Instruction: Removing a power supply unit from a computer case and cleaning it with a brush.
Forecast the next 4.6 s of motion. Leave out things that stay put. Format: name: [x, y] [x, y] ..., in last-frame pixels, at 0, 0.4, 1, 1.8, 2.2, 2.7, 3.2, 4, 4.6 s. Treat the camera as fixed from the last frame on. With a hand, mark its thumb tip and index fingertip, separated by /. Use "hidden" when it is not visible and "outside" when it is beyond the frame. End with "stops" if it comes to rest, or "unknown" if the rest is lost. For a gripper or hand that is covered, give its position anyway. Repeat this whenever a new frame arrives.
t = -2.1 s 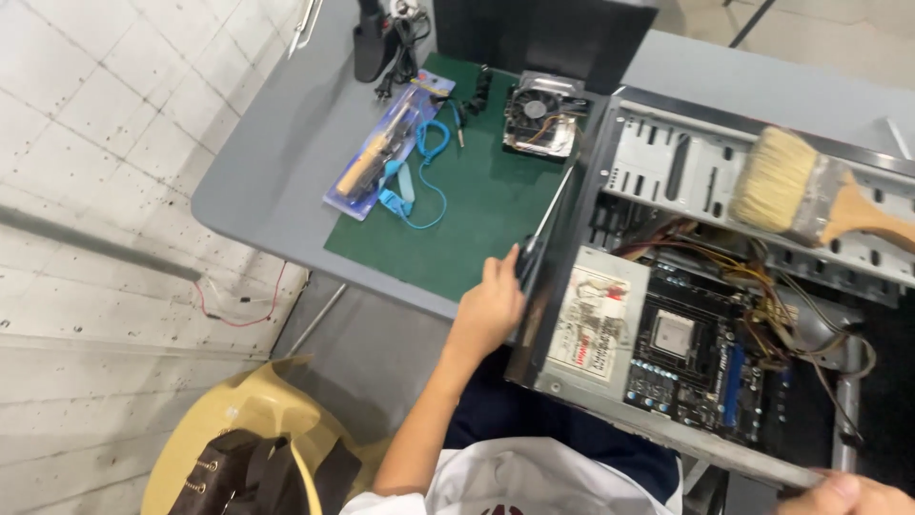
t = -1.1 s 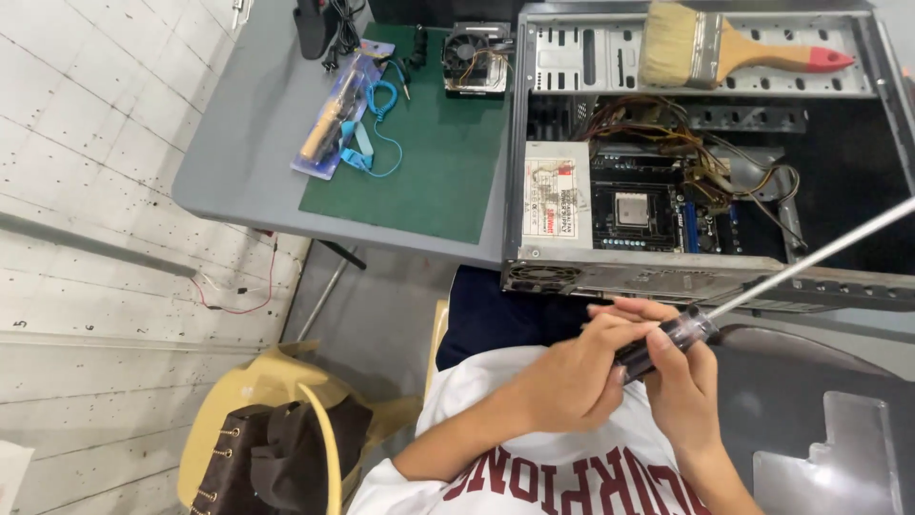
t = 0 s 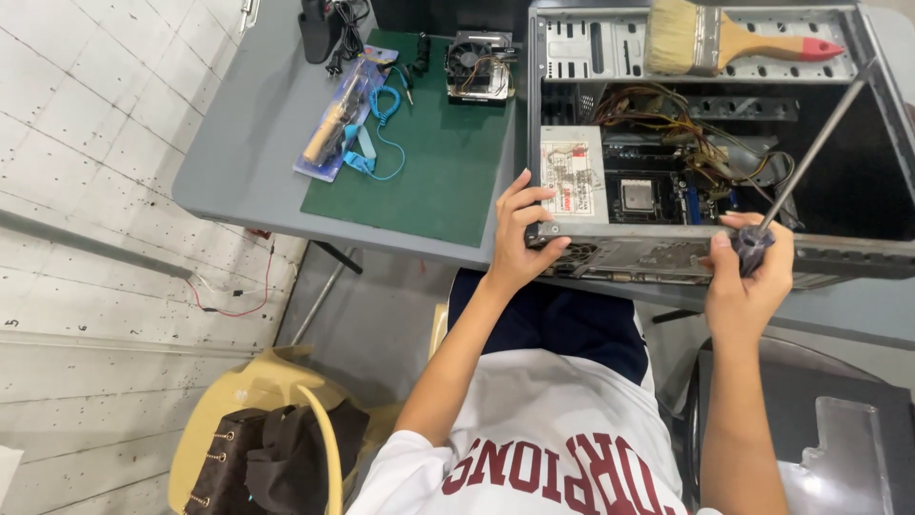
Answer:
long screwdriver with dark handle: [793, 179] [797, 327] [587, 370] [571, 356] [580, 358] [588, 379] [590, 384] [581, 395] [579, 381]
open computer case: [715, 143] [718, 150] [729, 160] stops
left hand: [566, 242]/[549, 217] [550, 233]/[560, 197] [605, 125]/[571, 166] [594, 117]/[570, 157] [599, 114]/[576, 149] [599, 118]/[572, 164] stops
right hand: [724, 236]/[730, 224] [708, 311]/[708, 310] [593, 409]/[575, 439] [565, 400]/[554, 416] [576, 398]/[582, 417] [609, 398]/[563, 412] [608, 383]/[577, 422] [593, 394]/[564, 420] [579, 385]/[557, 417]

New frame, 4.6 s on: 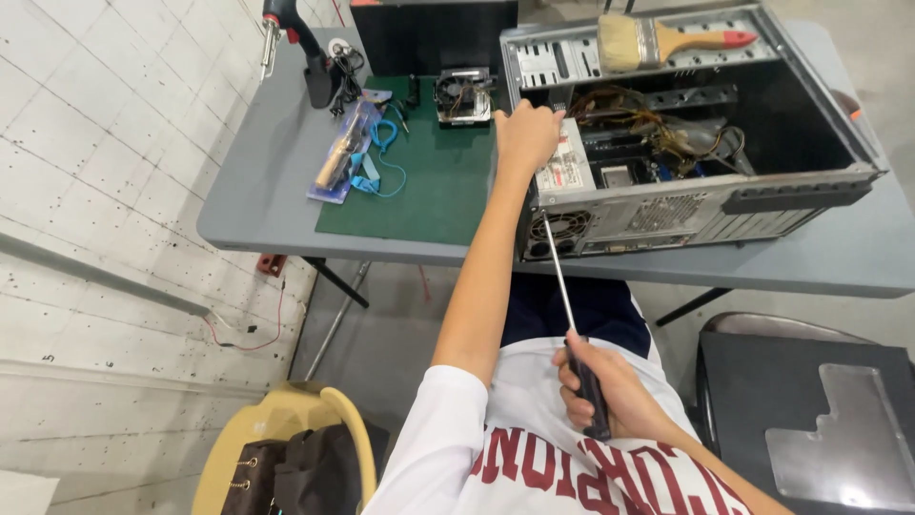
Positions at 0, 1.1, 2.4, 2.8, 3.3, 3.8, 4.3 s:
right hand: [573, 329]/[557, 363] [589, 342]/[565, 364] [566, 341]/[578, 368] [576, 364]/[548, 360] [553, 328]/[564, 369] [586, 382]/[547, 363] [556, 334]/[571, 382]

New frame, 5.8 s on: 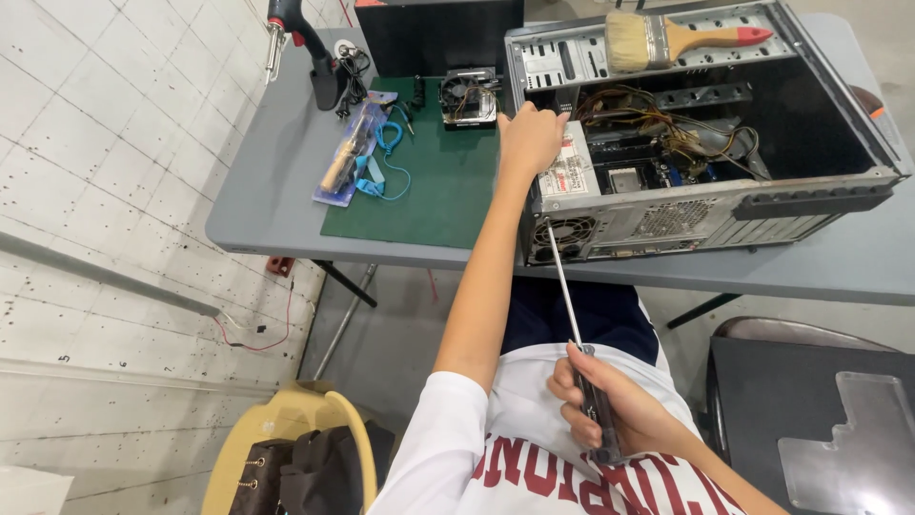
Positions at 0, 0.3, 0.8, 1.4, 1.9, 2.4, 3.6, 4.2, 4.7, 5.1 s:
long screwdriver with dark handle: [579, 343] [574, 343] [585, 343] [587, 343] [609, 333] [583, 344] [588, 343] [589, 341] [572, 344] [600, 339]
right hand: [568, 345]/[569, 385] [591, 369]/[562, 371] [624, 374]/[556, 382] [622, 396]/[581, 382] [602, 373]/[625, 381] [583, 356]/[589, 377] [611, 398]/[577, 374] [585, 340]/[601, 396] [593, 403]/[561, 380] [649, 375]/[594, 391]

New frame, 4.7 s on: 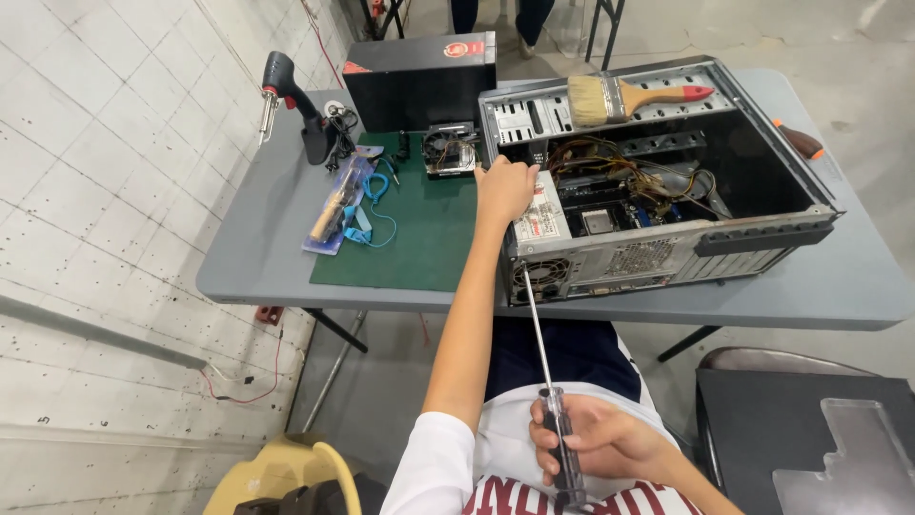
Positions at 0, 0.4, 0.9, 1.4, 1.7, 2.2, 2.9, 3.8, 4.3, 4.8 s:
long screwdriver with dark handle: [549, 386] [575, 380] [550, 385] [560, 384] [558, 382] [543, 386] [558, 381] [541, 386] [557, 387] [566, 382]
right hand: [571, 445]/[541, 423] [621, 414]/[573, 432] [582, 450]/[530, 412] [575, 395]/[556, 439] [542, 398]/[570, 433] [565, 452]/[521, 429] [556, 411]/[541, 432] [561, 453]/[518, 425] [555, 405]/[567, 444] [551, 409]/[595, 433]

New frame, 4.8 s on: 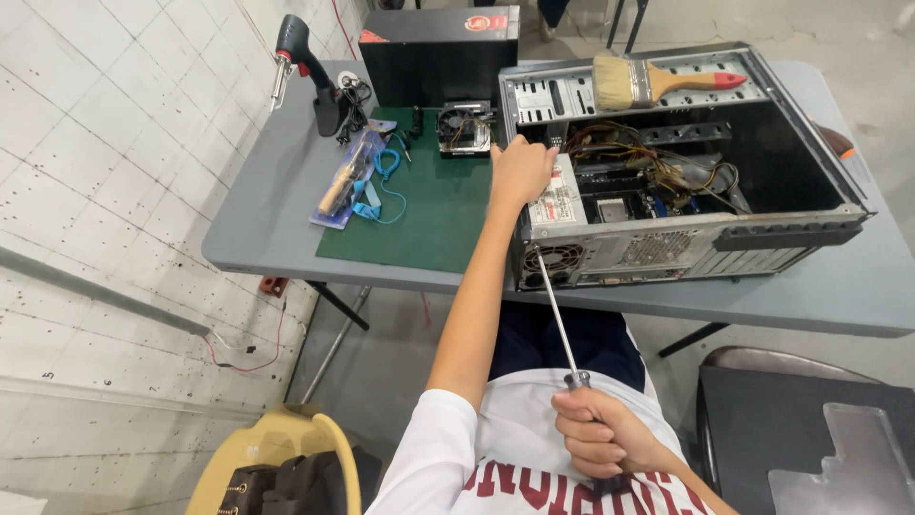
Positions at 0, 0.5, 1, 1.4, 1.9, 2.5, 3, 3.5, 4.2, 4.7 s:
long screwdriver with dark handle: [575, 370] [549, 371] [553, 373] [569, 369] [563, 371] [552, 373] [594, 365] stops
right hand: [558, 397]/[602, 423] [578, 431]/[526, 413] [573, 439]/[552, 418] [596, 447]/[554, 421] [544, 389]/[544, 410] [560, 424]/[521, 402] [589, 383]/[563, 403] [599, 349]/[593, 384] [639, 390]/[574, 388] [620, 350]/[591, 395]

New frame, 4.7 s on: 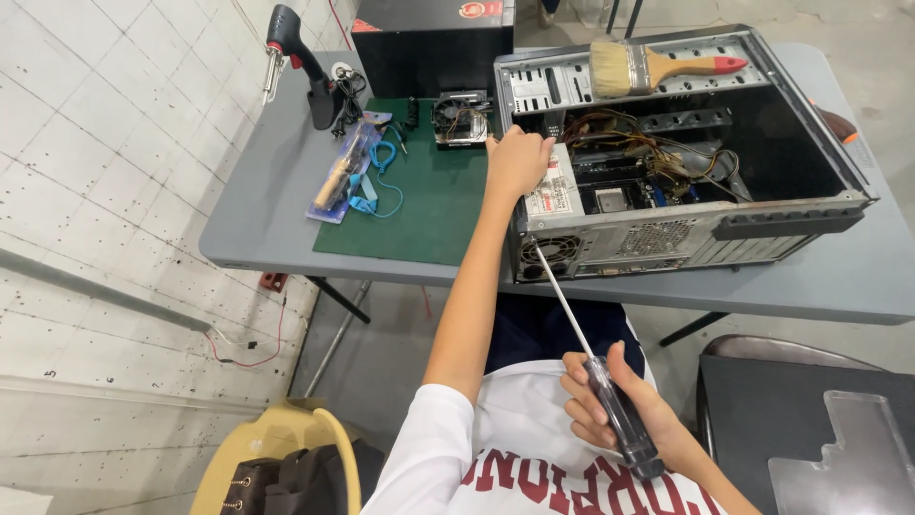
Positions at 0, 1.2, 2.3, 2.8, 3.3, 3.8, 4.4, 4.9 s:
long screwdriver with dark handle: [590, 356] [635, 344] [634, 339] [770, 169] [664, 173] [626, 191] [624, 195] [622, 198]
open computer case: [671, 156] [671, 156] [671, 156] [670, 148] [669, 144] [654, 165] stops
left hand: [551, 138]/[536, 174] [528, 240]/[536, 238] [530, 237]/[514, 241] [538, 234]/[520, 242] [531, 240]/[528, 247] [480, 227]/[483, 239] [483, 224]/[474, 220] [486, 224]/[481, 234]
right hand: [617, 342]/[589, 387] [638, 358]/[634, 375] [636, 350]/[633, 366] [725, 230]/[713, 218] [648, 216]/[665, 219] [608, 235]/[622, 233] stops

